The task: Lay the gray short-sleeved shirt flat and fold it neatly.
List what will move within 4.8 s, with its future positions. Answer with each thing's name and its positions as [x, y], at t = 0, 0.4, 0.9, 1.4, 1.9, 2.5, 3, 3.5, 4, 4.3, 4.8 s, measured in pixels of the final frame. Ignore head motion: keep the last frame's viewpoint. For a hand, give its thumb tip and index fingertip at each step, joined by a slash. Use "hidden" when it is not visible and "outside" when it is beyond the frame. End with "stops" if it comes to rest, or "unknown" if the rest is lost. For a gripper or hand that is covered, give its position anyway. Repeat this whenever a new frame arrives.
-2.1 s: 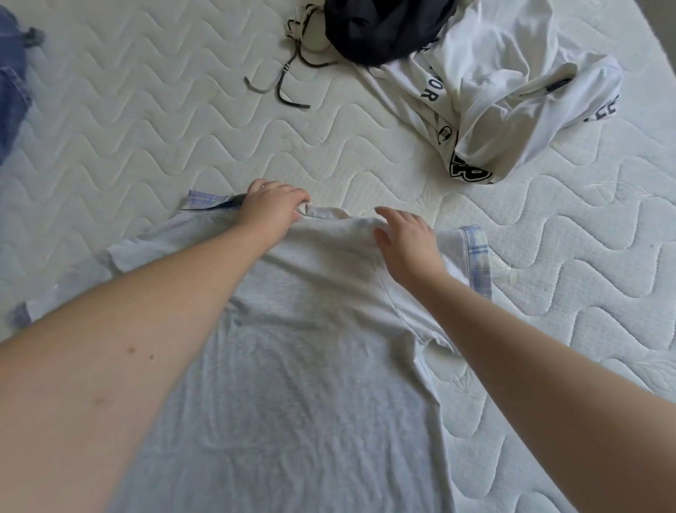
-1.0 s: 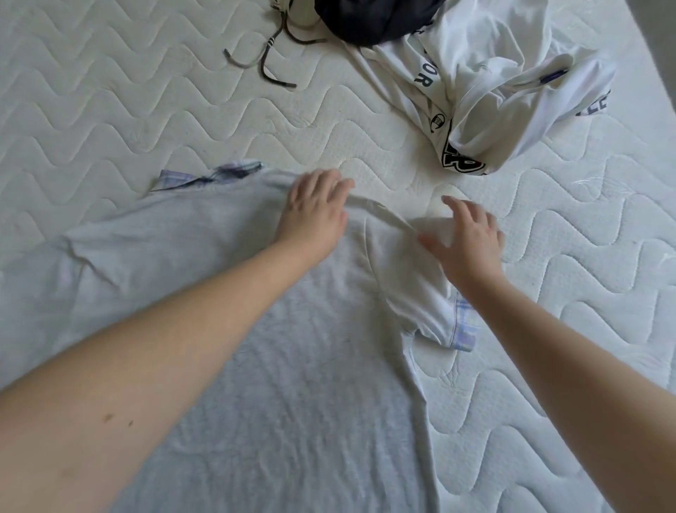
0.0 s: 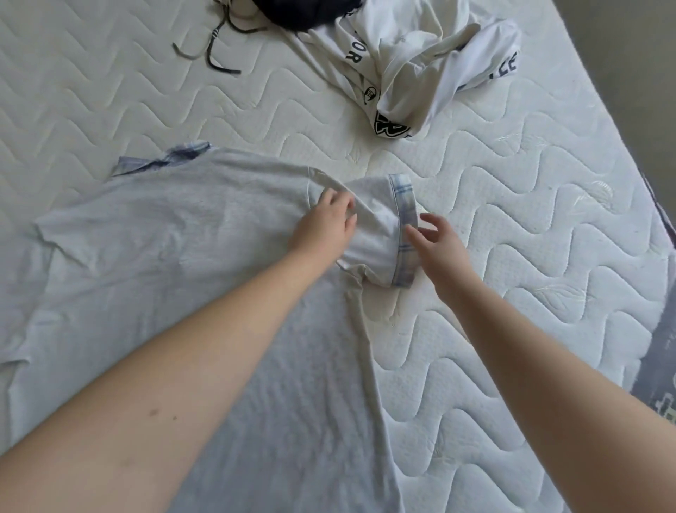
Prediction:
gray short-sleeved shirt with plaid trim: [190, 344] [205, 337] [202, 336] [204, 359] [200, 355] [198, 355] [191, 356] [196, 363] [183, 350] [169, 350] [164, 354]
left hand: [353, 214]/[349, 207] [340, 203]/[331, 157] [364, 248]/[356, 207] [381, 289]/[382, 260] [369, 268]/[369, 239] [356, 288]/[363, 271] [330, 274]/[340, 262] [207, 200]/[250, 212] [224, 212]/[239, 195] [183, 201]/[201, 194] [205, 205]/[187, 194]
right hand: [406, 225]/[417, 214] [409, 178]/[404, 170] [397, 252]/[404, 268] [421, 253]/[421, 252] [429, 188]/[425, 180] [386, 284]/[404, 295] [389, 247]/[386, 246] [264, 285]/[227, 243] [245, 292]/[217, 249] [206, 289]/[180, 248] [223, 306]/[207, 269]

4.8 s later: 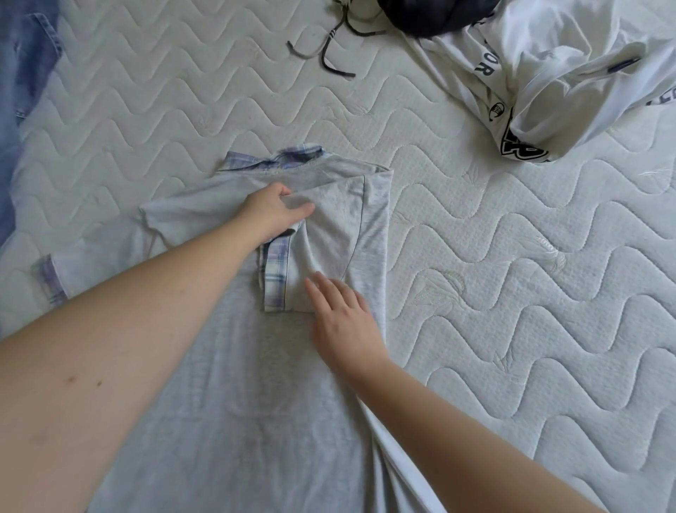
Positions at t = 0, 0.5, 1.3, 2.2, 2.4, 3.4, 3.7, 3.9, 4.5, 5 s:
gray short-sleeved shirt with plaid trim: [259, 360] [253, 368] [240, 389] [234, 433] [235, 440] [223, 444] [226, 436] [231, 431] [231, 409] [237, 378]
left hand: [310, 209]/[289, 194] [263, 222]/[245, 207] [395, 434]/[384, 425] outside/[389, 511] outside outside outside outside [274, 374]/[265, 360] [279, 281]/[272, 292]
right hand: [324, 319]/[311, 277] [353, 377]/[364, 339] outside outside outside outside outside outside [362, 493]/[378, 446] [337, 422]/[360, 380]

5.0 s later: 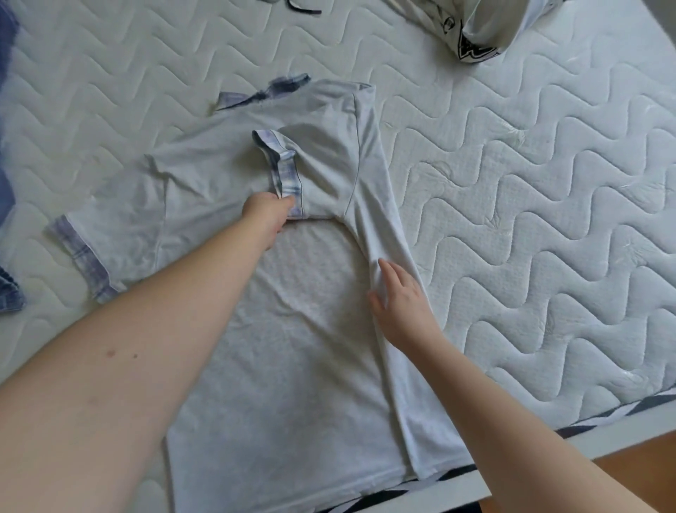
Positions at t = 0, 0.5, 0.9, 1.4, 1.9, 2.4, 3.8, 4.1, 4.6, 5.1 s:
gray short-sleeved shirt with plaid trim: [277, 280] [280, 286] [281, 295] [276, 299] [278, 297] [278, 295] [272, 281] [279, 276] [278, 278] [286, 279]
left hand: [295, 196]/[291, 206] [283, 191]/[267, 204] [334, 137]/[326, 126] [379, 109]/[358, 106] [368, 92]/[359, 98] [373, 126]/[370, 109] [364, 280]/[365, 295] [397, 345]/[394, 338] [420, 437]/[412, 432] [416, 452]/[413, 473]
right hand: [372, 291]/[383, 257] [371, 289]/[381, 258] [374, 266]/[382, 237] [393, 244]/[402, 239] [396, 244]/[408, 252] [410, 252]/[417, 254] [413, 314]/[413, 283] [427, 352]/[426, 319] [444, 410]/[468, 430] [463, 437]/[483, 447]

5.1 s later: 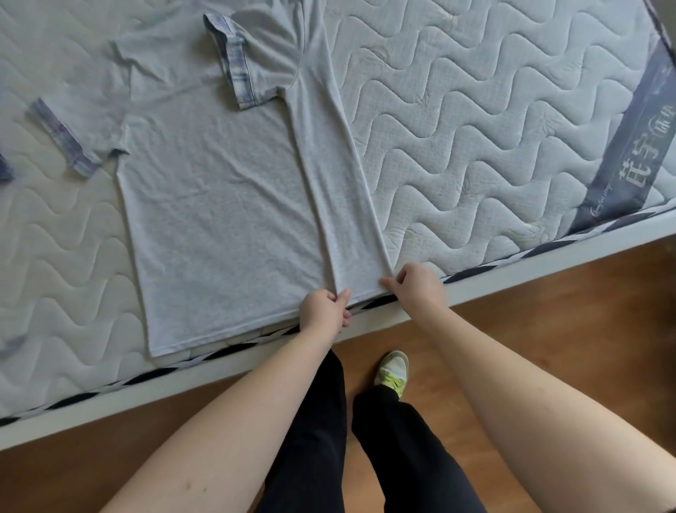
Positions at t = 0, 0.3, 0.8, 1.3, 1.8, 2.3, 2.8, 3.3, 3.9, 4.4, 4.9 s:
gray short-sleeved shirt with plaid trim: [241, 159] [237, 156] [237, 156] [237, 156] [237, 156] [246, 167] [249, 173] [246, 174] [247, 178] [245, 174] [248, 167]
left hand: [345, 288]/[342, 305] [314, 290]/[309, 312] [208, 245]/[206, 249] [91, 168]/[90, 166] [86, 102]/[74, 85] [109, 25]/[123, 41] [147, 30]/[151, 38] [151, 34]/[142, 45] [143, 37]/[145, 34] [121, 74]/[110, 79] [130, 78]/[134, 62]
right hand: [384, 276]/[400, 284] [382, 268]/[387, 273] [276, 221]/[279, 204] [162, 130]/[169, 111] [142, 88]/[144, 56] [154, 67]/[146, 40] [170, 62]/[159, 41] [167, 59]/[161, 34] [172, 52]/[174, 37] [164, 53]/[157, 30] [165, 33]/[165, 31]

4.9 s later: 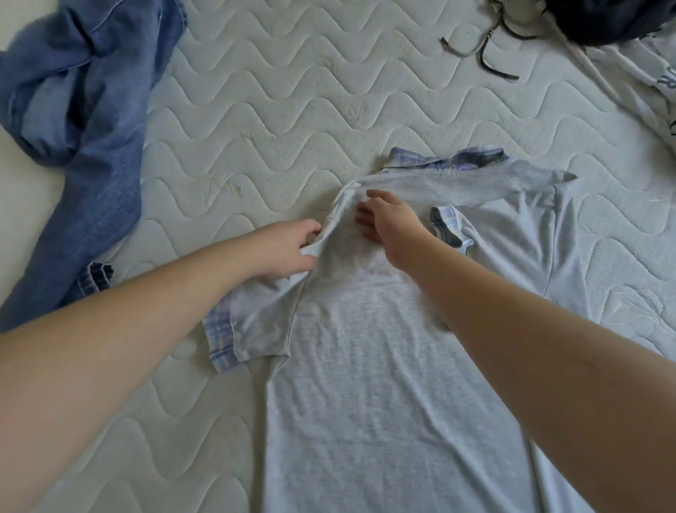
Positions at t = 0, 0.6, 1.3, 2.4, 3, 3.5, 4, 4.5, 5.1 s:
gray short-sleeved shirt with plaid trim: [423, 386] [423, 379] [425, 376] [432, 377] [442, 370] [450, 378] [462, 374] [476, 387] [482, 423]
left hand: [318, 259]/[321, 229] [354, 181]/[355, 186] [362, 183]/[362, 171] [340, 201]/[355, 200] [339, 181]/[342, 187] [337, 180]/[342, 179] [348, 183]/[348, 175] [353, 297]/[346, 310] outside
right hand: [367, 203]/[362, 194] [359, 233]/[374, 250] [367, 212]/[368, 235] [359, 248]/[368, 255] [413, 283]/[428, 278] [465, 280]/[479, 277] [494, 259]/[514, 245] [397, 373]/[403, 364] [357, 483]/[352, 480]

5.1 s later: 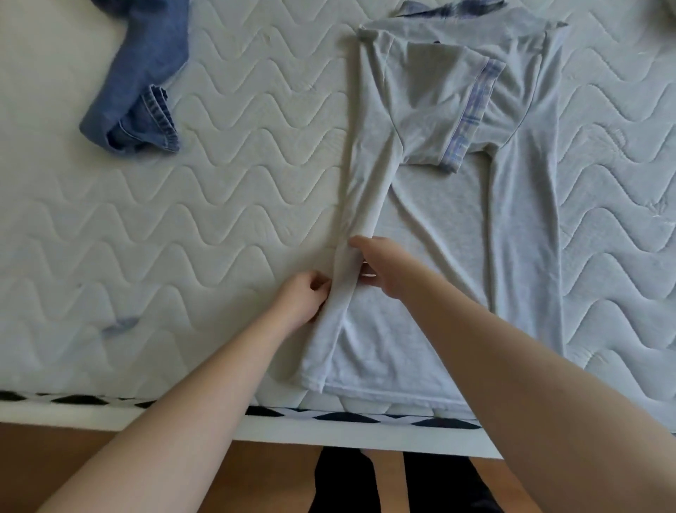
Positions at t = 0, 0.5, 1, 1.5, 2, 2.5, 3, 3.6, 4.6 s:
gray short-sleeved shirt with plaid trim: [449, 201] [446, 209] [450, 218] [453, 222] [446, 216] [448, 203] [453, 190] [455, 176] [457, 173]
left hand: [330, 283]/[332, 292] [337, 354]/[338, 335] [346, 392]/[344, 355] [324, 404]/[342, 377] [330, 387]/[336, 370] [361, 271]/[367, 244] [399, 186]/[394, 170] [401, 162]/[399, 136] [389, 122]/[384, 90]
right hand: [349, 244]/[346, 249] [359, 337]/[368, 332] [381, 352]/[387, 356] [390, 377]/[400, 377] [403, 333]/[404, 330] [425, 245]/[427, 237] [441, 148]/[442, 156] [452, 151]/[460, 149] [372, 247]/[388, 258]

